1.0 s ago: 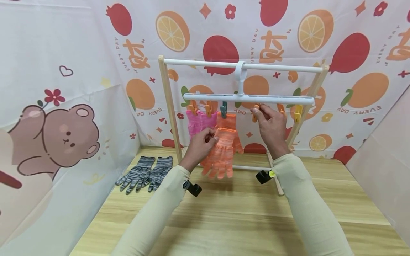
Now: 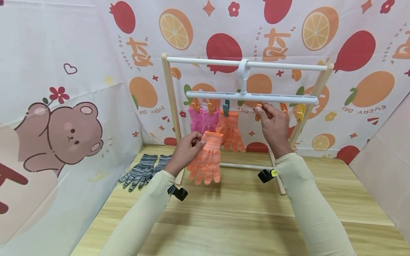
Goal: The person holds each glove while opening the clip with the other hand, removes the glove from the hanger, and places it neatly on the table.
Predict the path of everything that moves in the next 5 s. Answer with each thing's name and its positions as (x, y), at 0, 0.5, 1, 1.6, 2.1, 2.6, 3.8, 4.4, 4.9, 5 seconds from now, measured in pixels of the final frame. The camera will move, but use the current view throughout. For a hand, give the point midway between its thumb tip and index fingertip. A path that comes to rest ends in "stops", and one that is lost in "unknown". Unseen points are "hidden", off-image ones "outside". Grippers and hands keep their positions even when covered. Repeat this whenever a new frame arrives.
orange knit glove: (208, 158) (202, 163) (195, 168) (183, 181) (174, 191) (164, 199) (153, 215) (154, 217) (154, 225) (154, 225)
left hand: (194, 142) (189, 145) (183, 152) (171, 163) (163, 172) (155, 179) (142, 197) (140, 198) (139, 193) (140, 190)

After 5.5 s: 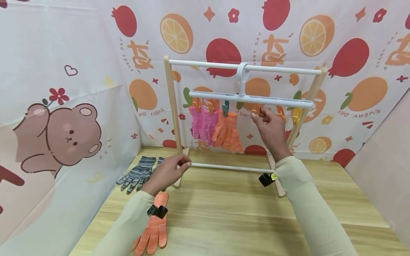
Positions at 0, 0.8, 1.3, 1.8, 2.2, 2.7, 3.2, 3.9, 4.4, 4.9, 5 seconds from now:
orange knit glove: (227, 132) (227, 132) (227, 132) (240, 132) (236, 134) (234, 136) (233, 136) (231, 137) (226, 142) (214, 147) (212, 147)
left hand: (180, 164) (208, 126) (210, 120) (214, 122) (214, 123) (214, 123) (214, 124) (213, 126) (208, 132) (196, 137) (194, 137)
right hand: (244, 111) (246, 115) (242, 123) (234, 124) (226, 116) (219, 108) stops

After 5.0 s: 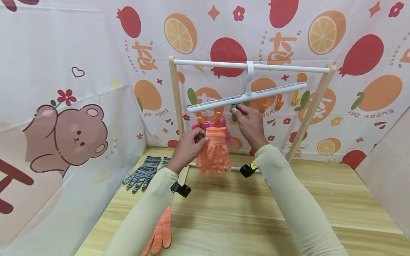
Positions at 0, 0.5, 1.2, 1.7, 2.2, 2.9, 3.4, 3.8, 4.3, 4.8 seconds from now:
orange knit glove: (215, 151) (203, 157) (169, 172) (138, 191) (125, 199) (129, 206) stops
left hand: (198, 138) (185, 144) (151, 156) (121, 173) (109, 180) (118, 187) (119, 189) (119, 183) (171, 159) (201, 143)
right hand: (222, 106) (223, 106) (222, 106) (222, 106) (221, 106) (219, 108) (217, 110) (217, 110) (218, 112) (220, 115)

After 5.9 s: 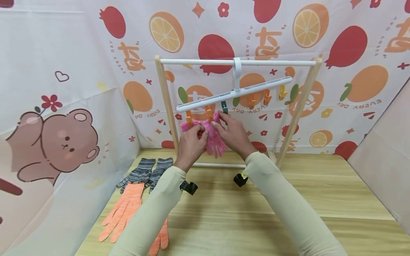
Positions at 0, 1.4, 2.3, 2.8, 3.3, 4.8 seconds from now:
pink knit glove: (215, 139) (211, 143) (205, 157) (200, 162) (198, 167) (193, 189)
left hand: (196, 133) (192, 136) (186, 148) (182, 154) (181, 159) (177, 175)
right hand: (204, 117) (192, 110) (193, 110) (194, 108) stops

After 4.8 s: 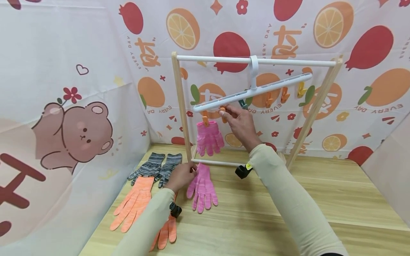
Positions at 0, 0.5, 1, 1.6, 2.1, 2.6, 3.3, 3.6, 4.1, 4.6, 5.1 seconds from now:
pink knit glove: (209, 138) (209, 138) (209, 138) (215, 139) (215, 140) (215, 143) (215, 146) (217, 146) (214, 147) (213, 154) (218, 166)
left hand: (186, 173) (184, 175) (186, 145) (191, 131) (191, 130) (190, 131) (191, 133) (191, 134) (190, 137) (191, 147) (194, 157)
right hand: (210, 109) (210, 108) (210, 109) (210, 110) (210, 121) (197, 115) (191, 112) (191, 113) (192, 111) (194, 112) (196, 114)

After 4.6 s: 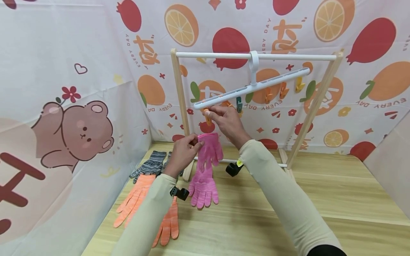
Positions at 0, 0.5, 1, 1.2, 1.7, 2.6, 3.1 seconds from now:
pink knit glove: (209, 150) (214, 162) (219, 169) (220, 170) (229, 178) (238, 191) (240, 193)
left hand: (192, 144) (195, 154) (200, 159) (202, 160) (213, 164) (225, 175) (224, 176)
right hand: (194, 110) (196, 111) (199, 112) (200, 111) (214, 113) (234, 128) (237, 133)

